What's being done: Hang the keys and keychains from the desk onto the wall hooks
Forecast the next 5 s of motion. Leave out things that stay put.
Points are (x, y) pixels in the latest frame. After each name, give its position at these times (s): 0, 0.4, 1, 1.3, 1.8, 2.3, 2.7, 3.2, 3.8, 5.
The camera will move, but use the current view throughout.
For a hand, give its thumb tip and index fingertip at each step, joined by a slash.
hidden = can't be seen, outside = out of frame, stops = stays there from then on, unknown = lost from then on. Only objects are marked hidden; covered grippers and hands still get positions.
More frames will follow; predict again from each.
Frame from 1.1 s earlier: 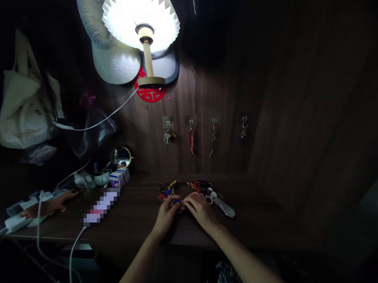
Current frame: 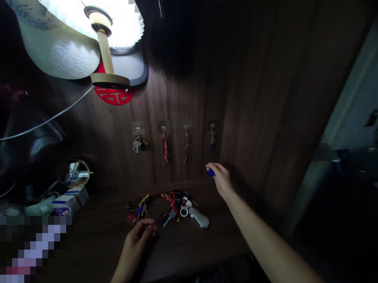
blue key fob: (211, 172) (219, 148) (211, 145) stops
yellow carabiner with keys: (142, 206) (142, 206) (142, 206) (142, 206) (142, 206) (142, 206) (142, 206) (142, 206) (133, 208) (147, 216)
left hand: (154, 226)/(154, 222) (156, 225)/(155, 224) (155, 221)/(156, 224) (156, 221)/(156, 224) (154, 222)/(154, 223) (155, 228)/(157, 228) (146, 221)/(149, 218) (139, 207)/(138, 203) (131, 202)/(133, 208) (147, 217)/(148, 215)
right hand: (209, 164)/(209, 164) (217, 141)/(221, 141) (212, 136)/(214, 137) (210, 144)/(215, 144) (202, 170)/(204, 168) (182, 209)/(177, 205) (180, 218)/(173, 220) (180, 218)/(173, 220) (180, 217)/(174, 221) (166, 212)/(158, 206)

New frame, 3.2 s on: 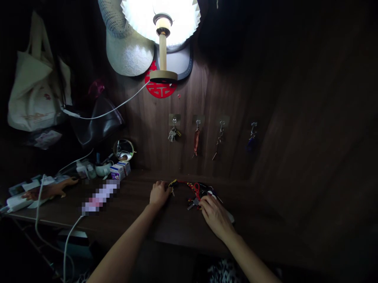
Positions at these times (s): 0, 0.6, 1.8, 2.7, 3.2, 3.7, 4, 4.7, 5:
yellow carabiner with keys: (171, 186) (164, 186) (177, 195) (176, 196) (185, 185) (217, 171) (240, 162) (223, 147) (203, 138)
left hand: (169, 188)/(168, 185) (163, 182)/(164, 186) (177, 196)/(178, 195) (185, 205)/(182, 194) (182, 198)/(184, 204) stops
right hand: (205, 207)/(198, 207) (205, 206)/(199, 208) (193, 197)/(187, 190) (177, 184)/(176, 185) (190, 180)/(189, 173) (221, 168)/(218, 163) (241, 158)/(239, 155) (226, 143)/(222, 140) (205, 134)/(201, 130)

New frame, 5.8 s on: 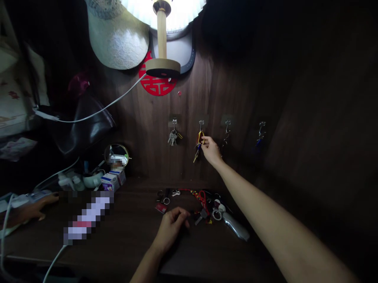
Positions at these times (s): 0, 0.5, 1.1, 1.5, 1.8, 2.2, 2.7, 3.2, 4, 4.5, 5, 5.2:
multicolored braided keychain with keys: (194, 193) (194, 193) (194, 193) (194, 193) (194, 193) (190, 201) (187, 201) (190, 199) (188, 200) (187, 204) (190, 199) (195, 198)
left hand: (188, 210)/(190, 217) (187, 212)/(188, 218) (188, 216)/(190, 222) (199, 235)/(203, 219) (193, 227)/(195, 219) (177, 216)/(177, 208) (173, 216)/(171, 205) (193, 230)/(198, 220) (179, 218)/(183, 216) (184, 220)/(184, 206) (176, 208)/(179, 214) (179, 213)/(184, 212)
right hand: (203, 146)/(200, 138) (204, 175)/(198, 169) (210, 216)/(200, 213) (218, 214)/(207, 206) (220, 213)/(212, 204) (212, 218)/(201, 208) (210, 216)/(204, 216) (209, 218)/(203, 213) (195, 208)/(195, 204) (194, 212)/(189, 205) (199, 203)/(196, 197) (201, 201)/(198, 196)

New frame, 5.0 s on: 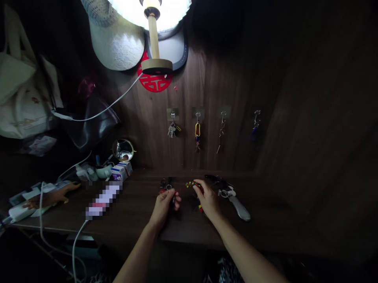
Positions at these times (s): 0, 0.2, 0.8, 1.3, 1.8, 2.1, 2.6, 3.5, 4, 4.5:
multicolored braided keychain with keys: (190, 185) (195, 184) (197, 183) (197, 183) (196, 183) (196, 180) (195, 164) (196, 118) (204, 129) (200, 137)
left hand: (176, 190)/(179, 195) (178, 194)/(183, 193) (183, 200)/(184, 191) (184, 202)/(182, 192) (178, 193)/(180, 196) (176, 192)/(179, 195) (178, 194)/(178, 189) (182, 194)/(183, 194) stops
right hand: (196, 186)/(194, 182) (198, 185)/(197, 182) (201, 184)/(199, 182) (201, 184)/(199, 182) (199, 185)/(198, 182) (201, 183)/(200, 180) (198, 162)/(199, 160) (198, 115)/(200, 114) (208, 126)/(210, 126) (202, 146)/(203, 145)

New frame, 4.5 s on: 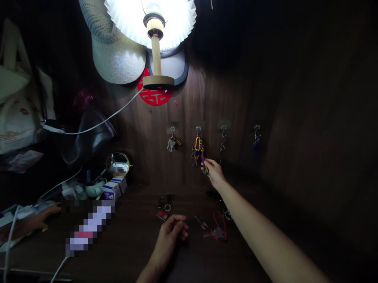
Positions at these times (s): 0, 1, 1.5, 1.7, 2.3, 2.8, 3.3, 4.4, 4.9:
key with short red loop: (204, 226) (204, 226) (204, 226) (207, 228) (218, 229) (190, 222) (188, 217) (187, 214) (202, 177)
left hand: (184, 220)/(185, 220) (185, 224)/(185, 222) (186, 227)/(185, 223) (186, 227)/(185, 223) (186, 227)/(187, 224) (191, 236)/(193, 223) (190, 234)/(189, 220) (187, 229)/(189, 226) (188, 228)/(189, 226)
right hand: (203, 161)/(204, 161) (217, 209)/(214, 207) (212, 234)/(212, 235) (214, 229)/(216, 235) (220, 219)/(215, 221) (196, 217)/(189, 210) (195, 212)/(190, 203) (195, 210)/(190, 199) (204, 176)/(200, 167)

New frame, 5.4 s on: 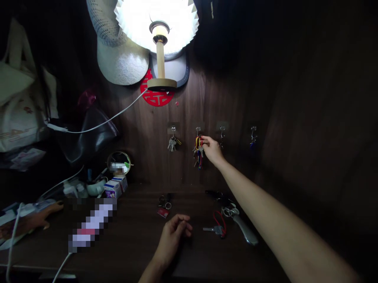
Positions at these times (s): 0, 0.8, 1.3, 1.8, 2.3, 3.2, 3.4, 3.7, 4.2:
large silver key on red cord: (217, 229) (217, 229) (217, 229) (217, 229) (217, 229) (199, 226) (200, 229) (193, 225) (189, 220)
left hand: (188, 219)/(190, 219) (187, 218)/(189, 219) (187, 218)/(189, 219) (187, 220)/(188, 220) (188, 221)/(188, 220) (185, 221)/(186, 216) (184, 222)/(182, 210) (192, 229)/(193, 217) (193, 229)/(187, 212)
right hand: (204, 145)/(199, 137) (202, 145)/(198, 140) (205, 174)/(198, 169) (216, 200)/(209, 198) (226, 221)/(220, 220) (199, 214)/(195, 205) (195, 211)/(192, 202) (190, 206)/(189, 199) (199, 203)/(196, 194)

